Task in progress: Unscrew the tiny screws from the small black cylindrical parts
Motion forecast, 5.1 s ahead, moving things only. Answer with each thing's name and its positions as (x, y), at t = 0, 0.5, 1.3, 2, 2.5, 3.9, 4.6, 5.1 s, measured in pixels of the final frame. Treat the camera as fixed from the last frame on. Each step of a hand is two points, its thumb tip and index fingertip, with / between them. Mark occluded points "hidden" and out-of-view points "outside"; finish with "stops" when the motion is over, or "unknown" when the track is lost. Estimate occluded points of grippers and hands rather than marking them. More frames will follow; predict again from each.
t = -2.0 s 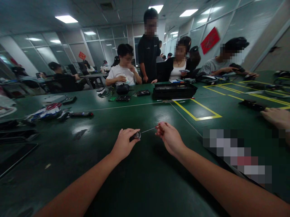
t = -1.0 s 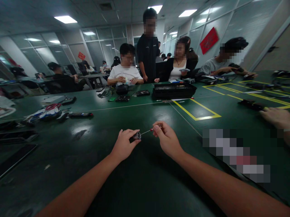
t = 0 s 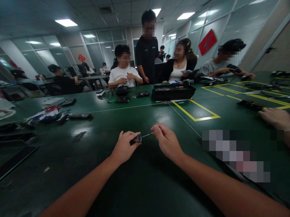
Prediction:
small red-handled screwdriver: (152, 133) (155, 129) (154, 129) (154, 130) (152, 132) (153, 132) (154, 131) (154, 128)
left hand: (139, 142)/(141, 133) (137, 141)/(140, 132) (138, 141)/(141, 132) (138, 141)/(140, 132) (138, 143)/(141, 133) (139, 143)/(142, 133) (139, 142)/(141, 133) (135, 138)/(136, 129)
right hand: (154, 127)/(151, 130) (160, 122)/(157, 126) (158, 126)/(155, 127) (156, 125)/(155, 128) (154, 127)/(153, 131) (155, 127)/(154, 129) (155, 126)/(155, 129) (153, 127)/(154, 125)

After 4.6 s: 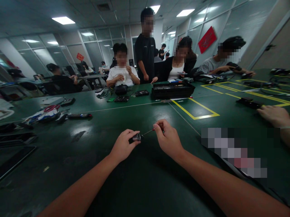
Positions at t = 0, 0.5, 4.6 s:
left hand: (138, 141)/(140, 132) (134, 137)/(135, 127) (55, 142)/(54, 134)
right hand: (154, 125)/(154, 128) (152, 125)/(153, 123) (149, 125)/(144, 123)

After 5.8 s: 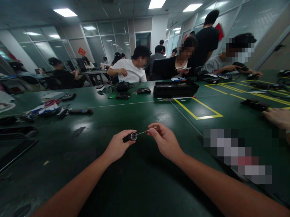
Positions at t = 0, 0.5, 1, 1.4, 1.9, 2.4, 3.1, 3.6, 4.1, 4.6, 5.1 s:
small red-handled screwdriver: (148, 131) (147, 135) (148, 134) (148, 137) (149, 136) (148, 134) (153, 129) (149, 130) (148, 131) (150, 134) (147, 133)
right hand: (150, 129)/(147, 128) (147, 130)/(154, 144) (147, 134)/(146, 133) (147, 132)/(143, 127) (150, 129)/(145, 125) (149, 130)/(148, 129) (158, 121)/(156, 125) (151, 125)/(150, 128) (149, 127)/(150, 133) (151, 127)/(148, 125) (149, 130)/(147, 127)

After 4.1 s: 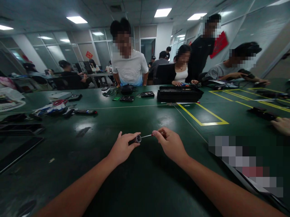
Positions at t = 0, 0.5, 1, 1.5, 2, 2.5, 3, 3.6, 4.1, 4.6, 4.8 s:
right hand: (153, 131)/(154, 136) (156, 131)/(152, 128) (154, 133)/(151, 130) (156, 132)/(154, 133) (158, 127)/(156, 132) (158, 127)/(156, 131) (156, 129)/(154, 131) (153, 131)/(159, 146) (150, 136)/(151, 139) (156, 130)/(151, 129) (155, 134)/(151, 128)

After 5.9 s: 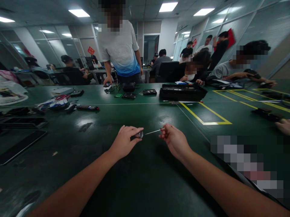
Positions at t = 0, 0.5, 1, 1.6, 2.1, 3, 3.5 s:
left hand: (140, 139)/(144, 129) (140, 140)/(144, 130) (140, 140)/(145, 130) (140, 140)/(144, 131) (140, 138)/(142, 128) (140, 135)/(140, 133) (126, 123)/(128, 122)
right hand: (165, 123)/(164, 128) (162, 124)/(160, 127) (160, 125)/(158, 128) (164, 123)/(162, 126) (168, 122)/(165, 125) (167, 122)/(163, 126) (165, 123)/(162, 127)

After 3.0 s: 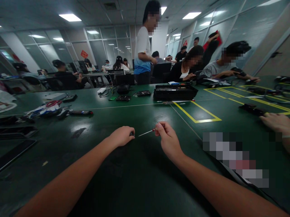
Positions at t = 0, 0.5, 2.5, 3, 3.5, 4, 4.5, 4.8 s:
small red-handled screwdriver: (153, 130) (152, 131) (150, 134) (150, 134) (149, 133) (149, 135) (148, 132) (147, 131)
small black cylindrical part: hidden hidden hidden hidden (48, 145) (130, 133) (130, 135) (131, 136)
left hand: (134, 138)/(134, 136) (118, 126)/(121, 125) unknown
right hand: (157, 123)/(155, 127) (156, 125)/(154, 128) (152, 126)/(150, 131) (151, 126)/(150, 131) (150, 127)/(148, 130) (148, 130)/(147, 133) (151, 127)/(149, 127) (150, 129)/(147, 127)

